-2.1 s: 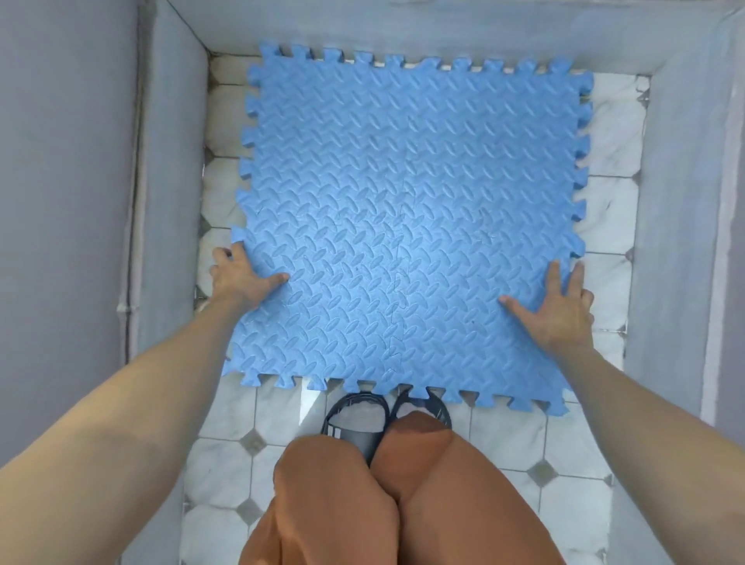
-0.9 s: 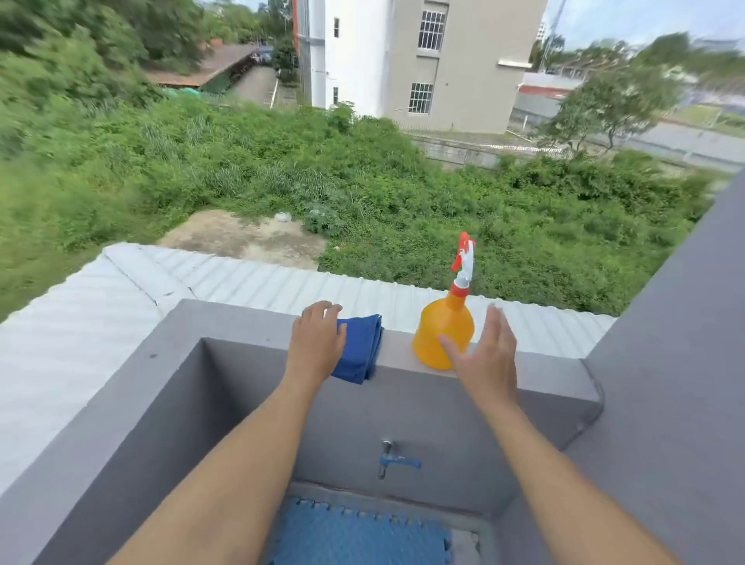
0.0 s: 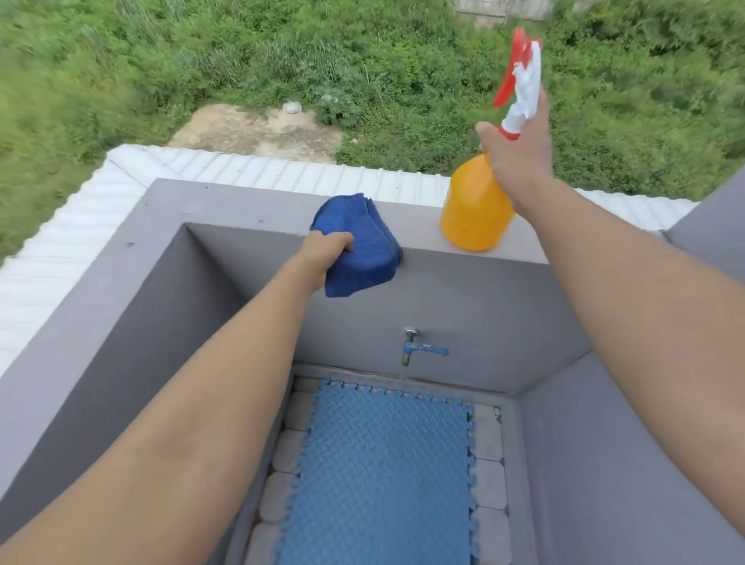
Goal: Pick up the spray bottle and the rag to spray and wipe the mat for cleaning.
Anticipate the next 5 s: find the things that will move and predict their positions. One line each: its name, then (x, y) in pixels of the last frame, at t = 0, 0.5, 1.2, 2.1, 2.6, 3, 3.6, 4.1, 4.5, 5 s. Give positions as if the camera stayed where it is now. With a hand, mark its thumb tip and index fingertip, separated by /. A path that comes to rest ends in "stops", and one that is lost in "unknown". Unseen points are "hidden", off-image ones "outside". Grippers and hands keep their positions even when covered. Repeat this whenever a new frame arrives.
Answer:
orange spray bottle: (485, 186) (473, 383) (383, 526) (369, 554) (368, 559) (381, 561) outside outside outside outside
dark blue rag: (355, 245) (287, 354) (297, 444) (293, 446) (294, 451) (309, 448) (316, 450) (293, 452) (291, 454) (322, 458)
left hand: (351, 244)/(345, 244) (289, 337)/(287, 334) (301, 434)/(303, 430) (294, 447)/(294, 438) (296, 449)/(298, 444) (310, 447)/(312, 441) (316, 448)/(315, 440) (292, 449)/(292, 443) (291, 451)/(294, 447) (322, 456)/(324, 451)
right hand: (483, 123)/(540, 85) (485, 298)/(490, 291) (369, 473)/(370, 490) (349, 505)/(353, 515) (342, 507)/(352, 514) (386, 505)/(385, 516) (411, 516)/(405, 525) (350, 558)/outside outside outside

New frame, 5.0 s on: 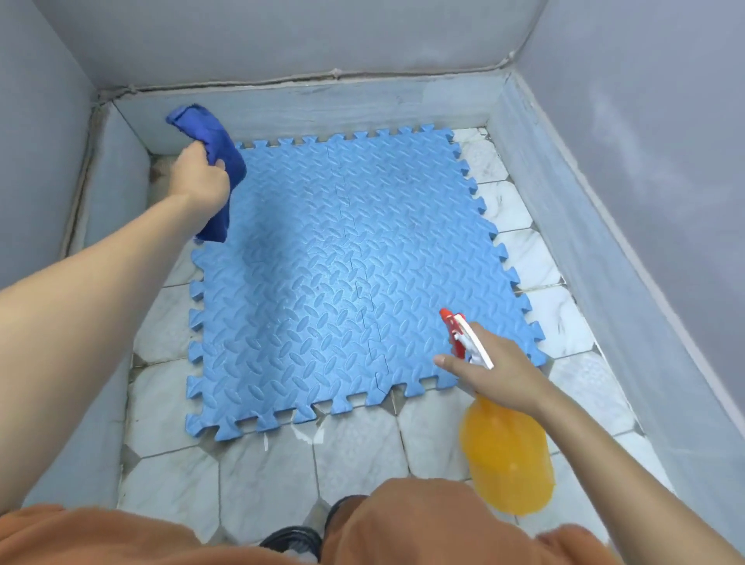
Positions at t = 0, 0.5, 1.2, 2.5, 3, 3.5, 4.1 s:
orange spray bottle: (501, 437) (527, 465) (433, 372) (566, 331) (611, 342) (583, 352) (583, 352)
dark blue rag: (215, 163) (242, 165) (187, 169) hidden hidden (238, 181) (248, 198)
left hand: (213, 158)/(219, 160) (240, 152)/(237, 151) (187, 160)/(186, 158) unknown
right hand: (435, 355)/(457, 357) (498, 358)/(508, 373) (386, 270)/(407, 291) (620, 260)/(629, 264) (698, 283)/(715, 288) (562, 371)/(591, 397) (374, 249)/(382, 230)

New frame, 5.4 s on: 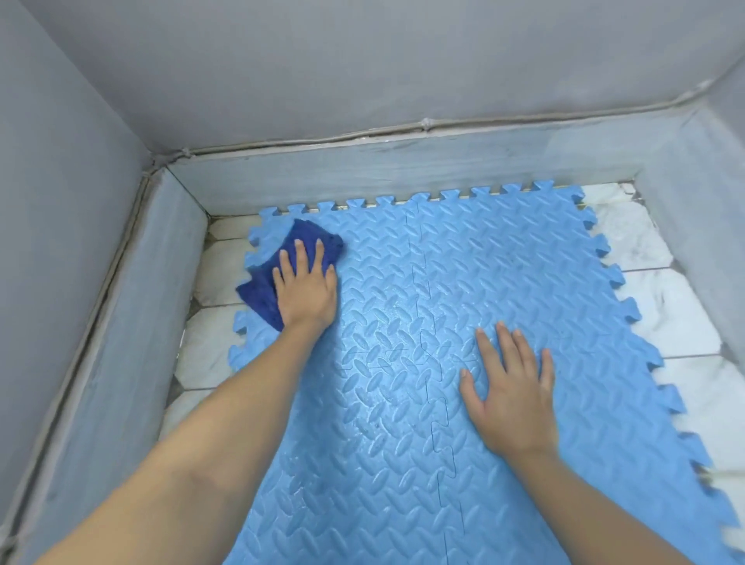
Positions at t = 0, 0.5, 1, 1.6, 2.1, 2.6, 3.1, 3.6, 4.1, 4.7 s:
dark blue rag: (291, 270) (311, 271) (496, 242) (571, 254) (411, 219) (356, 253) (431, 356) (321, 382) (259, 433) (251, 447)
left hand: (330, 268)/(314, 241) (349, 280)/(319, 248) (520, 262)/(521, 226) (593, 278)/(608, 248) (444, 223)/(430, 195) (372, 271)/(374, 239) (441, 396)/(451, 353) (342, 416)/(344, 366) (286, 465)/(279, 410) (267, 486)/(265, 429)
right hand: (469, 373)/(483, 338) (519, 388)/(527, 349) (521, 390)/(528, 350) (526, 387)/(539, 348) (529, 387)/(541, 348) (535, 385)/(543, 349) (534, 388)/(547, 349) (515, 398)/(527, 367) (499, 399)/(516, 367) (488, 433)/(501, 392)

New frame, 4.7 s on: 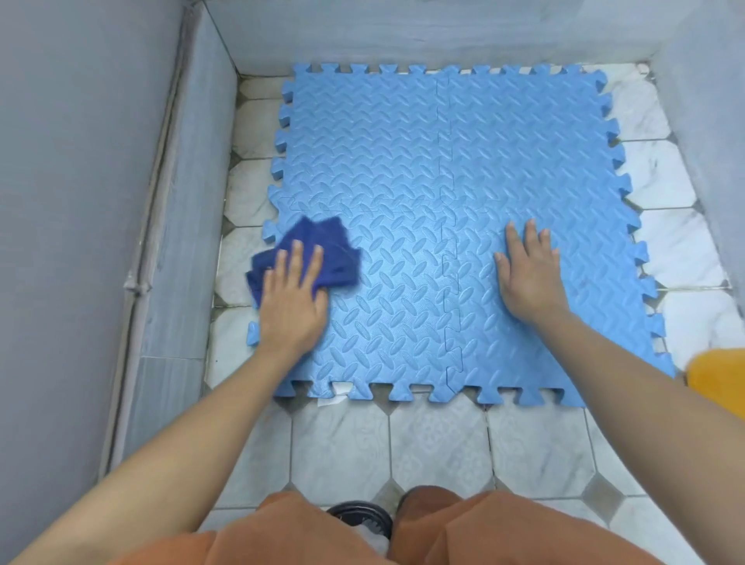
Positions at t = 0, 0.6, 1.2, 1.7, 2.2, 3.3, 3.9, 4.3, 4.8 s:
dark blue rag: (305, 262) (374, 310) (392, 287) (401, 233) (494, 168) (578, 133) (552, 223) (559, 246) (573, 323)
left hand: (320, 291)/(315, 252) (366, 347)/(385, 306) (393, 319)/(410, 284) (409, 272)/(416, 236) (491, 209)/(495, 177) (554, 168)/(557, 138) (523, 264)/(534, 232) (535, 277)/(540, 242) (538, 346)/(567, 323)
right hand: (501, 254)/(513, 228) (502, 260)/(508, 229) (502, 259)/(509, 228) (501, 259)/(509, 227) (628, 285)/(637, 256) (638, 290)/(645, 264) (634, 285)/(644, 260) (637, 311)/(651, 284) (659, 332)/(641, 292)

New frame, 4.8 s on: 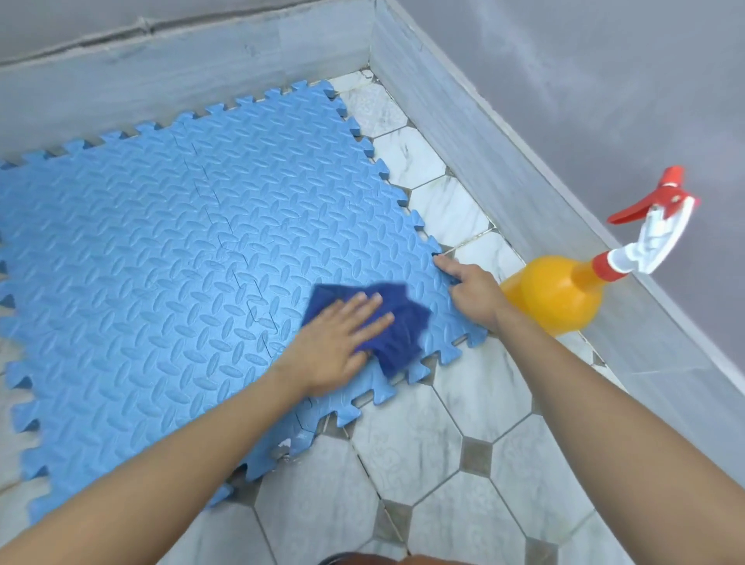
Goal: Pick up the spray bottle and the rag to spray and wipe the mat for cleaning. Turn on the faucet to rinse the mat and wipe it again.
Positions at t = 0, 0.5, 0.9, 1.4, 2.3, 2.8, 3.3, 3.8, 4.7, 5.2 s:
dark blue rag: (369, 324) (391, 317) (161, 316) (258, 366) (62, 270) (119, 271) outside stops
left hand: (365, 353)/(385, 317) (388, 354)/(412, 321) (194, 347)/(197, 304) (272, 409)/(293, 359) (128, 289)/(96, 263) (201, 322)/(185, 281) outside outside outside outside
right hand: (458, 289)/(435, 260) (444, 268)/(429, 260) (419, 289)/(434, 253) (337, 264)/(335, 237) (309, 256)/(312, 238) (308, 255)/(312, 235) outside unknown

